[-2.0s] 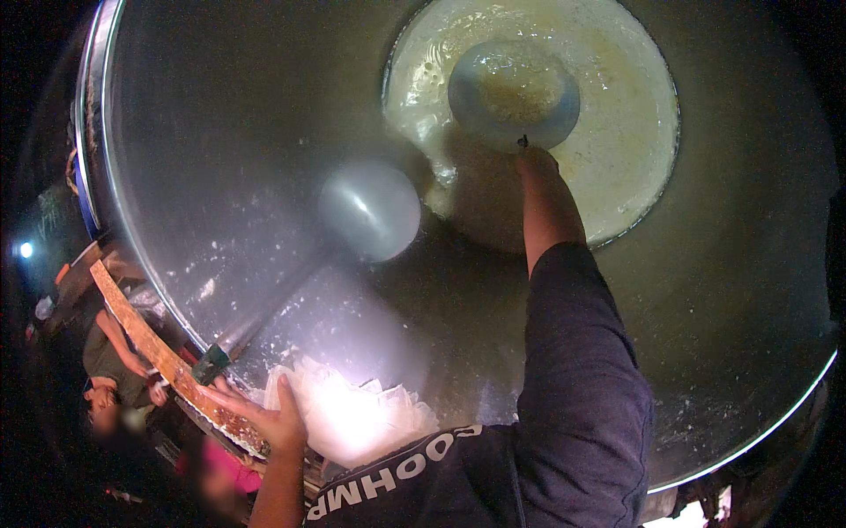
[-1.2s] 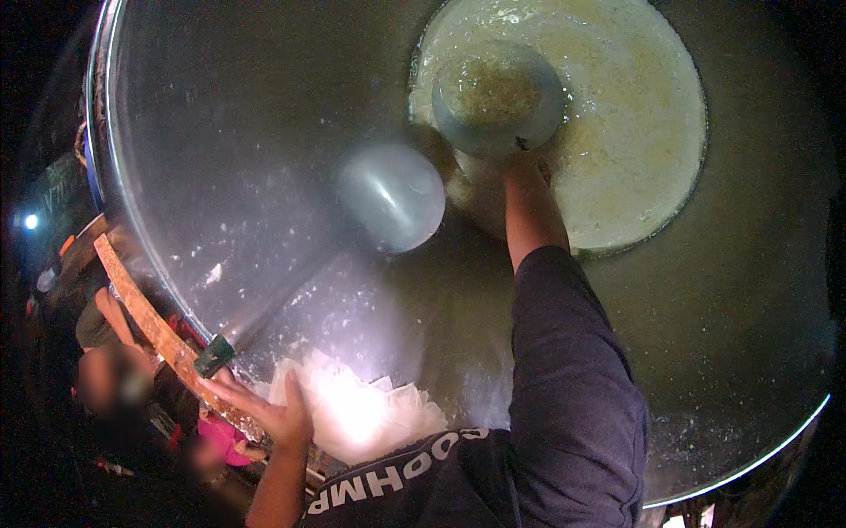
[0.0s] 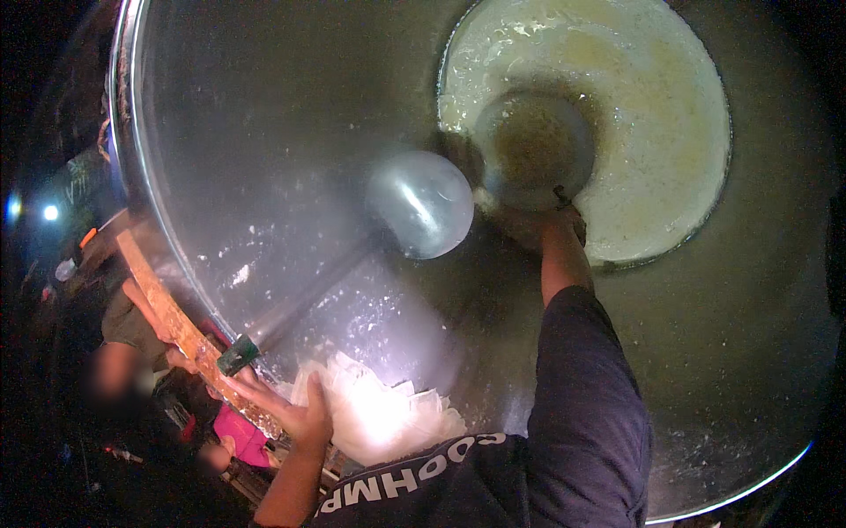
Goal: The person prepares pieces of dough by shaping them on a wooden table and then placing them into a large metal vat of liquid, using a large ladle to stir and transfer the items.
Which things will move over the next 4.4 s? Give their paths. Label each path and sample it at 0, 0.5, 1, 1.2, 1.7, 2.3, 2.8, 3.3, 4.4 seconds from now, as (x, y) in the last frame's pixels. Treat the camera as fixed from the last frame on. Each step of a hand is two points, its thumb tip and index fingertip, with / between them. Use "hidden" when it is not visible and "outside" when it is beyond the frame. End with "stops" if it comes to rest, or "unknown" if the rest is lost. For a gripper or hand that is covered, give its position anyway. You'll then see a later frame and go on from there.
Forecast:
wide plastic scoop with dark handle: (533, 150) (548, 162) (561, 149) (561, 149) (541, 156) (537, 150) (635, 147) hidden (601, 83)
left hand: (307, 377)/(225, 379) (328, 374)/(247, 370) (334, 369)/(247, 361) (333, 368)/(248, 361) (304, 382)/(220, 384) (308, 377)/(222, 381) (314, 357)/(226, 356) (314, 329)/(227, 334) (308, 364)/(231, 361)
right hand: (546, 217)/(559, 212) (554, 207)/(563, 194) (554, 191)/(563, 175) (562, 199)/(572, 184) (557, 228)/(573, 223) (545, 221)/(560, 209) (654, 311)/(660, 300) unknown

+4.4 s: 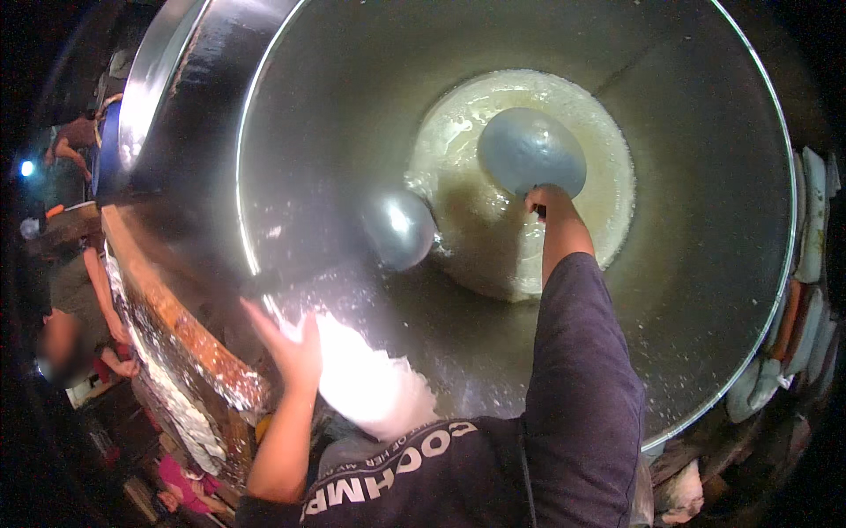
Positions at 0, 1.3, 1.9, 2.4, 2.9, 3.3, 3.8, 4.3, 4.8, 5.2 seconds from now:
wide plastic scoop with dark handle: (531, 154) (540, 164) (577, 186) (586, 202) (550, 204) (520, 196) (489, 196) (483, 215) (493, 242) (519, 253)
left hand: (307, 318)/(242, 300) (294, 330)/(232, 312) stops
right hand: (531, 213)/(535, 209) (538, 204)/(542, 206) (564, 229)/(569, 226) (560, 247)/(562, 246) (514, 246)/(516, 251) (493, 243)/(504, 243) (478, 251)/(487, 250) (492, 274)/(498, 274) (510, 299)/(517, 300) (531, 310)/(533, 311)

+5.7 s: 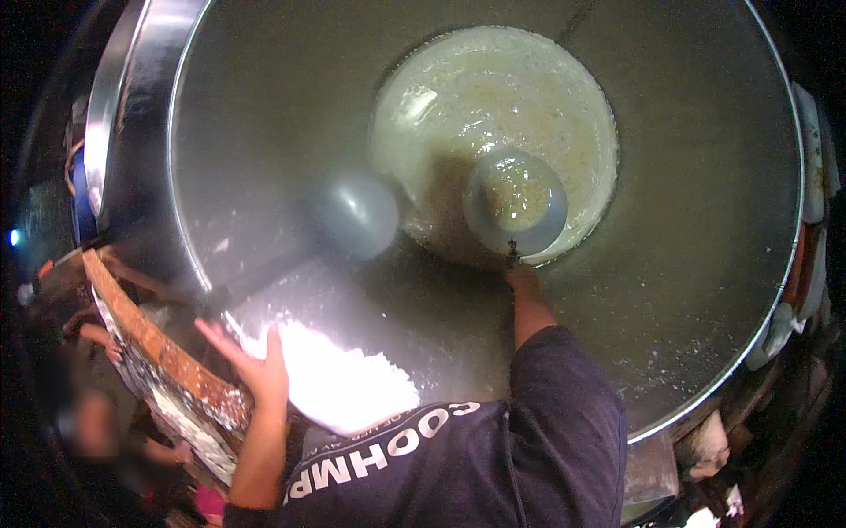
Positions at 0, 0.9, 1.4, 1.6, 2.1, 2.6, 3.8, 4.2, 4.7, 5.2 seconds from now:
wide plastic scoop with dark handle: (516, 202) hidden hidden (711, 511) (687, 417) (670, 418) hidden hidden outside outside
long-handled metal ladle: (353, 216) (353, 216) (353, 216) (353, 216) (353, 216) (353, 216) (344, 192) (432, 187) (593, 392) (743, 368)
left hand: (268, 329)/(197, 319) (274, 360)/(263, 329) (269, 423)/(262, 398) (266, 424)/(257, 400) (291, 444)/(282, 415) (296, 428)/(292, 402) (317, 377)/(315, 371) (323, 366)/(350, 332) (348, 391)/(312, 350) (312, 347)/(317, 325)
right hand: (511, 275)/(522, 274) (744, 456)/(737, 446) outside outside (640, 487)/(654, 485) (649, 478)/(667, 485) (263, 216)/(272, 236) (429, 336)/(426, 334) outside outside

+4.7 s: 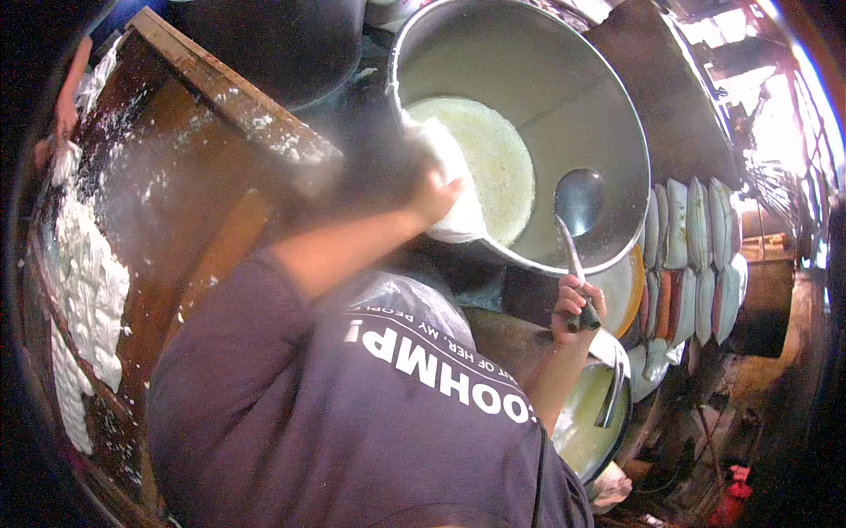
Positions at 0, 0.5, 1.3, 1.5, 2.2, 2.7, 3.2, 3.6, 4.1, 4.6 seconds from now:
long-handled metal ladle: (579, 203) (622, 130) (499, 153) (467, 140) (501, 101) (129, 191) (56, 253) (482, 55) (481, 155) (433, 158)
white cheesecloth square: hidden hidden hidden hidden (443, 79) (223, 182) (228, 188) (214, 190) stops
left hand: (461, 181)/(441, 152) (391, 180)/(377, 182) (329, 191)/(333, 198) (335, 211)/(335, 224) (452, 65)/(416, 39) (178, 203)/(171, 176) (178, 211)/(162, 178) (363, 197)/(372, 189) (337, 224)/(340, 234) (342, 216)/(340, 227)
right hand: (593, 285)/(580, 282) (604, 241)/(594, 227) (477, 203)/(477, 207) (460, 194)/(461, 196) (555, 149)/(554, 154) (507, 84)/(430, 127) (346, 184)/(335, 145) (486, 173)/(487, 170) (477, 211)/(481, 217) (451, 218)/(453, 223)

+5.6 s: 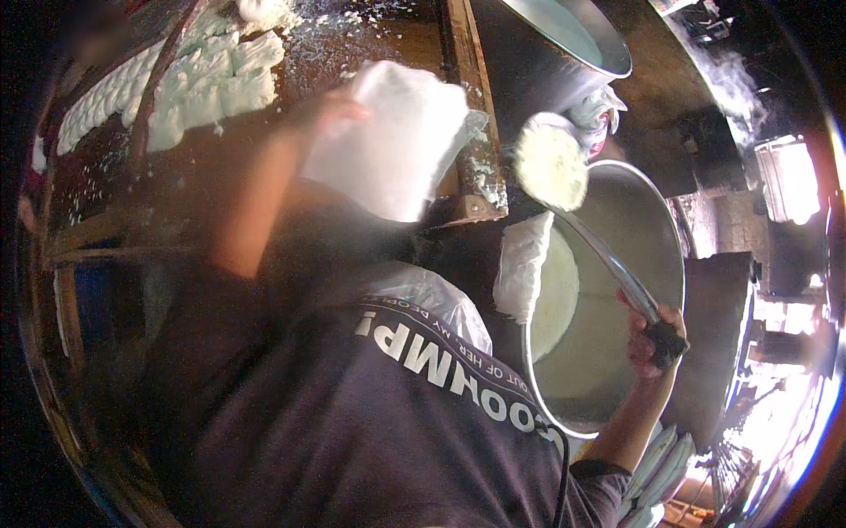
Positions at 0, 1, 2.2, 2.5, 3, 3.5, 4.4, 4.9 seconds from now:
long-handled metal ladle: (551, 164) (597, 223) (539, 264) (611, 317) (437, 114) (415, 45) (508, 332) (555, 301)
white cheesecloth square: hidden hidden (520, 251) (621, 239) (304, 148) (331, 145) (364, 150) (364, 150)
left hand: (362, 118)/(376, 98) (508, 237)/(500, 227) (553, 260)/(532, 233) (633, 251)/(628, 205) (269, 115)/(288, 96) (265, 103)/(278, 81) (438, 236)/(433, 243) (443, 232)/(436, 236)
right hand: (665, 302)/(623, 292) (549, 309)/(552, 307) (543, 324)/(538, 325) (612, 302)/(607, 307) (643, 250)/(583, 248) (513, 218)/(502, 194) (491, 332)/(489, 334) (530, 318)/(530, 322)

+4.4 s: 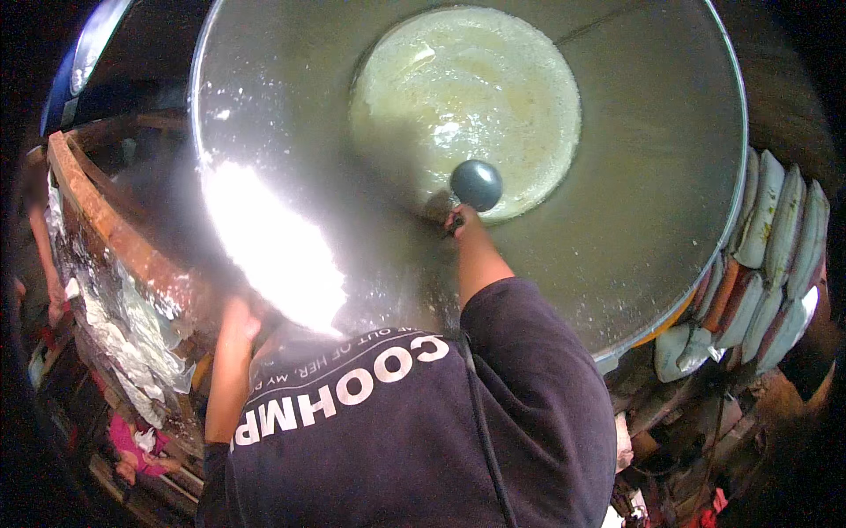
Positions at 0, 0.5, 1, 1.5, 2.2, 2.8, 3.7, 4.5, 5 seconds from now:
long-handled metal ladle: (476, 186) (499, 101) (478, 88) (100, 228) (51, 296) (498, 133) (547, 65) (414, 121) (438, 124)
white cheesecloth square: hidden hidden (248, 237) (100, 276) (157, 242) (135, 293) stops
white cheesecloth square: hidden hidden hidden hidden hidden hidden hidden (254, 276) (109, 312)
left hand: (244, 274)/(255, 271) (223, 296)/(237, 284) (226, 277)/(203, 222) (85, 297)/(80, 268) (118, 263)/(109, 239) unknown
right hand: (454, 205)/(453, 210) (486, 149)/(489, 154) (533, 122)/(534, 132) (95, 362)/(146, 310) (87, 345)/(92, 315) (489, 175)/(489, 177) (522, 88)/(523, 93) (466, 165)/(468, 169) (523, 203)/(522, 207)

